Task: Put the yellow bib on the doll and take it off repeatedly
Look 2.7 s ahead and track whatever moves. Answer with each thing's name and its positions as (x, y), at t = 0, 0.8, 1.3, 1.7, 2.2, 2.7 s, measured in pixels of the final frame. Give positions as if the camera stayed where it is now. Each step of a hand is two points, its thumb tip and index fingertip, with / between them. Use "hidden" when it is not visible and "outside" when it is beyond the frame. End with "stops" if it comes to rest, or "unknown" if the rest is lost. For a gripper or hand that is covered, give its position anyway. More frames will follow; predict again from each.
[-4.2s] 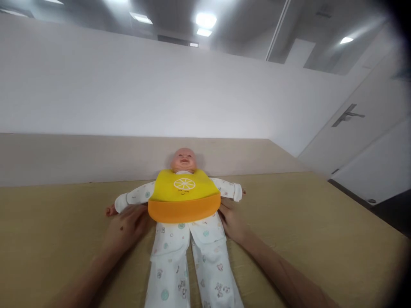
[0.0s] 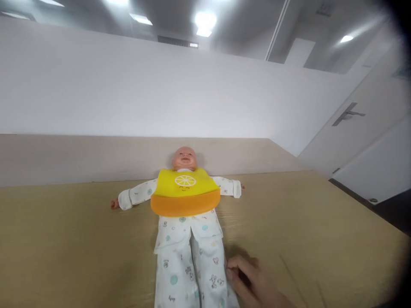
baby doll in white pajamas: (187, 214) (187, 214) (188, 217) (188, 217) (188, 217) (190, 231)
yellow bib with orange pocket: (185, 191) (185, 191) (185, 191) (186, 189) (186, 187) (188, 201)

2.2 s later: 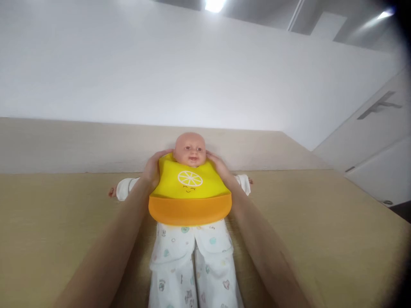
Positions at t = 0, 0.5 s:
baby doll in white pajamas: (191, 219) (192, 235)
yellow bib with orange pocket: (190, 192) (192, 209)
left hand: (171, 152)/(174, 152) (171, 164)/(173, 156)

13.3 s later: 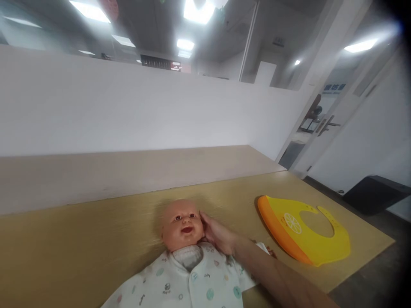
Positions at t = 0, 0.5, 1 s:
baby doll in white pajamas: (191, 291) (190, 285) (189, 249)
right hand: (201, 210)/(184, 228) (210, 192)/(196, 204) (203, 156)/(190, 167)

